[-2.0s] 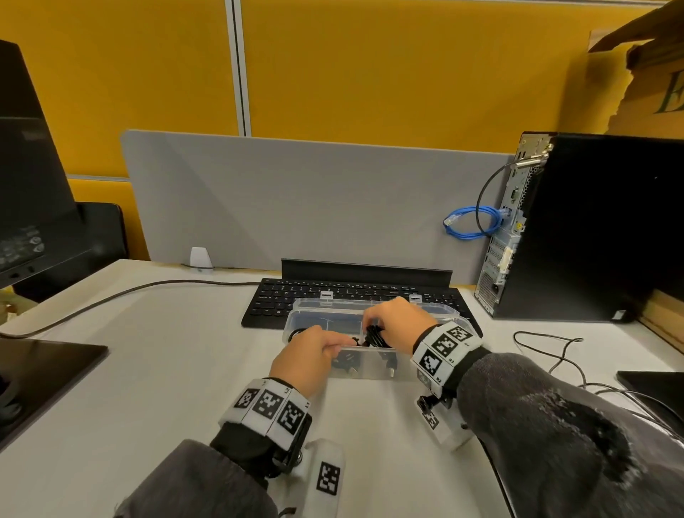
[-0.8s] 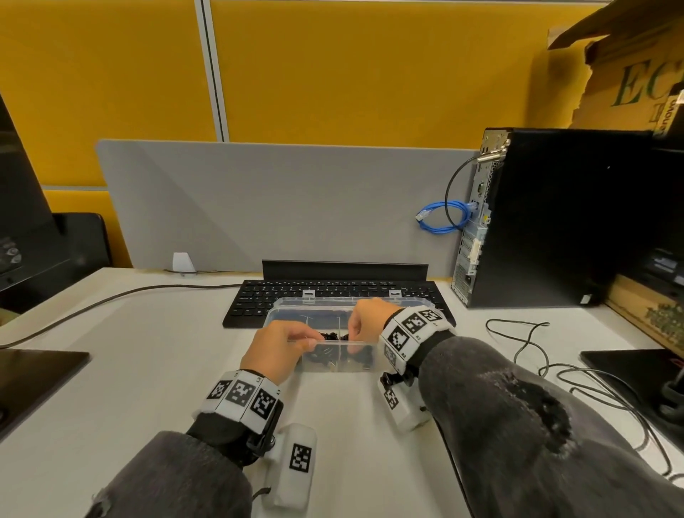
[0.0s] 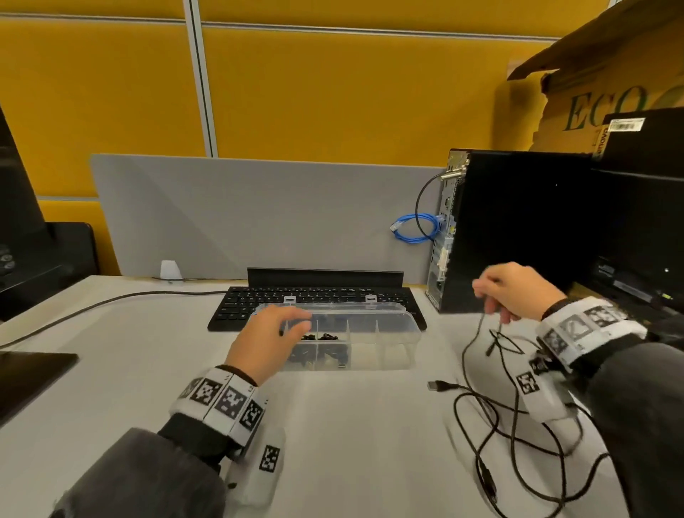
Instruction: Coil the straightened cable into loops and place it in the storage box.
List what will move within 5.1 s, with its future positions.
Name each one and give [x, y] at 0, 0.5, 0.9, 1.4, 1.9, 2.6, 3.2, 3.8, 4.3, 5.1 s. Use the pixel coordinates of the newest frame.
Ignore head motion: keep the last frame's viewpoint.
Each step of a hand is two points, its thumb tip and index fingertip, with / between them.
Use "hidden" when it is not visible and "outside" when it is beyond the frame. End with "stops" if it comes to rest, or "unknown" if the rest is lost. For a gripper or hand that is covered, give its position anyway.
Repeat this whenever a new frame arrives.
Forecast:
long black USB cable: [486, 368] [377, 296] [353, 266] [401, 358] [354, 280] [419, 402] [386, 321] [274, 230] [252, 261] [353, 313]
left hand: [311, 319]/[317, 310] [373, 263]/[396, 277] [281, 221]/[280, 255] [352, 296]/[358, 325] [262, 267]/[275, 295] [394, 377]/[386, 379] [353, 246]/[364, 267] [160, 178]/[186, 197] [177, 210]/[201, 220] [303, 285]/[310, 324]
right hand: [471, 281]/[474, 294] [374, 310]/[357, 300] [422, 400]/[412, 386] [350, 325]/[339, 275] [426, 400]/[426, 372] [442, 316]/[428, 316] [400, 371]/[391, 342] [487, 333]/[482, 328] [500, 316]/[515, 306] [472, 259]/[480, 247]

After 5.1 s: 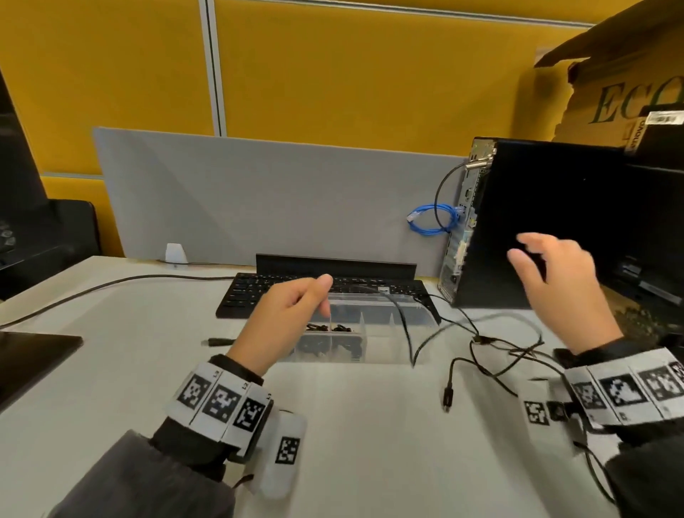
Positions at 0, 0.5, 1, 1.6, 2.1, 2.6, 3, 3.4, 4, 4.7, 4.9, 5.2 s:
long black USB cable: [398, 308] [386, 298] [340, 361] [335, 343] [361, 323] [301, 295] [317, 314] [317, 313] [333, 326] [252, 288] [293, 303] [295, 299]
left hand: [327, 274]/[332, 316] [329, 319]/[332, 337] [303, 281]/[331, 269] [327, 290]/[349, 291] [344, 331]/[313, 346] [294, 290]/[293, 314] [308, 303]/[307, 325] [311, 279]/[341, 283] [333, 294]/[357, 318] [238, 260]/[245, 289] [283, 271]/[293, 311] [285, 268]/[303, 291]
right hand: [505, 254]/[510, 241] [421, 294]/[414, 314] [346, 388]/[332, 383] [335, 366]/[332, 369] [414, 311]/[431, 332] [508, 242]/[530, 238] [359, 329]/[343, 335] [335, 348]/[328, 341] [339, 339]/[344, 361] [525, 262]/[534, 265] [394, 307]/[394, 252] [385, 295]/[375, 308]

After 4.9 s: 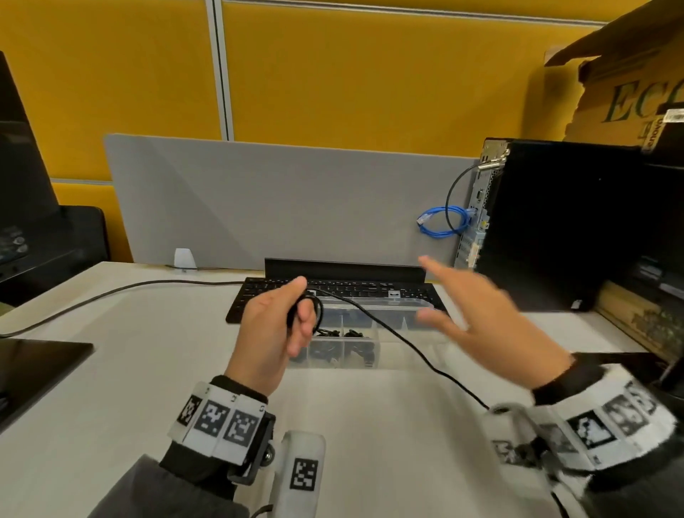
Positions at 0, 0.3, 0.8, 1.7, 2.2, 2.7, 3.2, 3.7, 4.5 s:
long black USB cable: [310, 310] [310, 305] [355, 349] [288, 299] [321, 305] [355, 332] [327, 313] [201, 279] [333, 317]
left hand: [298, 277]/[310, 318] [301, 273]/[320, 297] [362, 313]/[384, 361] [273, 268]/[292, 297] [304, 275]/[341, 290] [354, 300]/[377, 335] [347, 314]/[342, 320] [203, 263]/[214, 262] [333, 292]/[366, 308]
right hand: [413, 312]/[411, 256] [402, 300]/[391, 314] [381, 297]/[371, 299] [431, 320]/[437, 266] [351, 314]/[349, 320] [370, 302]/[361, 306] [390, 312]/[403, 330] [526, 324]/[543, 303] [373, 311]/[363, 315]

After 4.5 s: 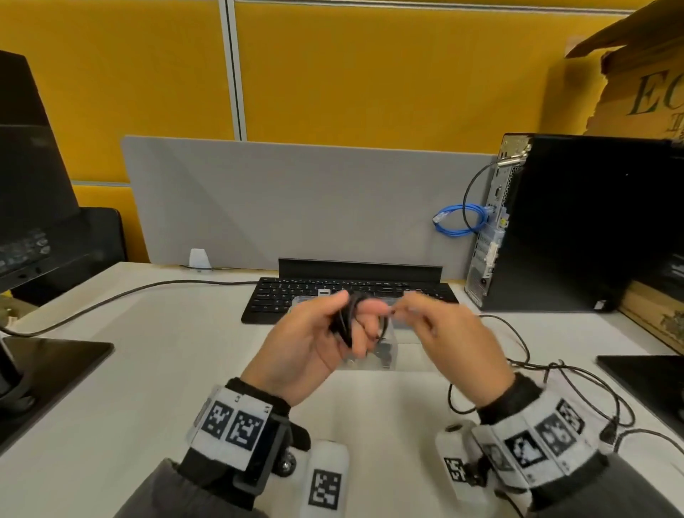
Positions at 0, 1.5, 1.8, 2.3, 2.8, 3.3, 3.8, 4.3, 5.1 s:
long black USB cable: [353, 318] [278, 288] [242, 281] [200, 285] [291, 307] [334, 309] [329, 293] [381, 354] [387, 349]
shorter black cable: [572, 379] [572, 379] [561, 370] [551, 362] [585, 375] stops
left hand: [354, 293]/[388, 310] [297, 274]/[297, 292] [281, 272]/[272, 282] [235, 279]/[223, 275] [314, 301]/[311, 316] [329, 277]/[360, 293] [328, 276]/[357, 275] [394, 341]/[393, 360] [386, 317]/[385, 351]
right hand: [393, 312]/[382, 317] [481, 316]/[505, 340] [529, 294]/[540, 304] [566, 326]/[553, 328] [384, 338]/[387, 357] [365, 366]/[361, 372] [369, 388]/[360, 396] [397, 328]/[391, 361] [433, 324]/[419, 339]

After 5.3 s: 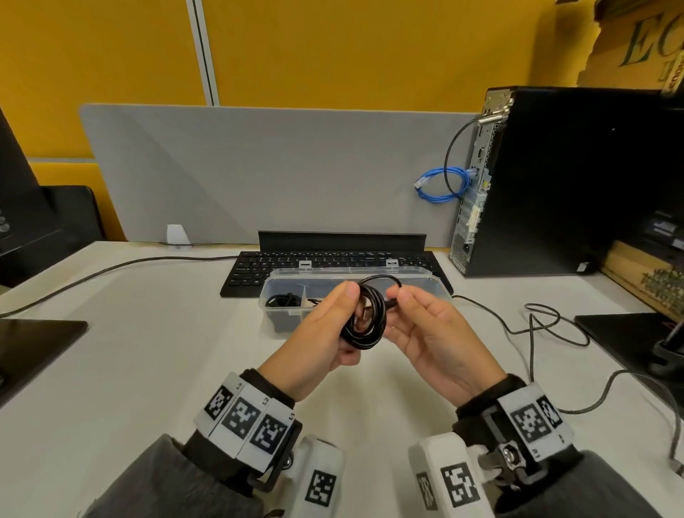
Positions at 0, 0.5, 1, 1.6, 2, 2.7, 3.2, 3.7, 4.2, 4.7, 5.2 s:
long black USB cable: [364, 314] [364, 327] [335, 299] [347, 305] [358, 307] [353, 300] [347, 298] [347, 299] [340, 296] [333, 296] [332, 292]
left hand: [360, 283]/[373, 308] [358, 289]/[367, 318] [329, 272]/[339, 292] [342, 279]/[342, 304] [356, 283]/[361, 298] [342, 276]/[353, 289] [338, 272]/[355, 287] [344, 279]/[347, 289] [346, 278]/[334, 291] [338, 279]/[335, 287] [338, 275]/[329, 289]
right hand: [395, 292]/[378, 291] [359, 319]/[354, 296] [430, 271]/[431, 270] [420, 242]/[409, 235] [382, 279]/[380, 280] [374, 294]/[378, 292] [364, 300]/[360, 295] [373, 282]/[353, 285] [346, 297]/[362, 284] [339, 313]/[332, 308] [357, 302]/[345, 309]

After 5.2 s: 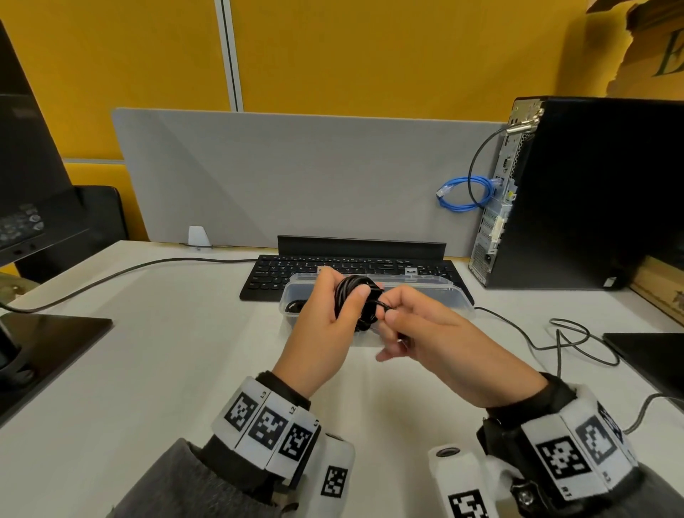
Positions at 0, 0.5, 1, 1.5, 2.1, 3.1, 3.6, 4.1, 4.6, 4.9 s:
long black USB cable: [358, 301] [360, 302] [352, 308] [383, 310] [379, 323] [382, 320] [404, 305] [411, 317] hidden hidden
shorter black cable: [563, 343] [563, 343] [563, 343] [563, 343] [563, 343] [563, 343] [563, 343] [571, 350] [579, 357] [588, 330]
left hand: [365, 284]/[355, 297] [376, 289]/[381, 257] [371, 283]/[371, 302] [386, 279]/[399, 299] [412, 334]/[407, 310] [380, 260]/[414, 312] [401, 317]/[404, 308] [408, 313]/[407, 325] [449, 321]/[439, 304] [567, 287]/[567, 273]
right hand: [383, 312]/[372, 319] [380, 303]/[372, 320] [369, 317]/[350, 326] [405, 284]/[388, 278] [380, 315]/[370, 300] [384, 294]/[367, 285] [404, 299]/[406, 301] [444, 257]/[439, 259] [550, 322]/[544, 319] [550, 238]/[545, 252]

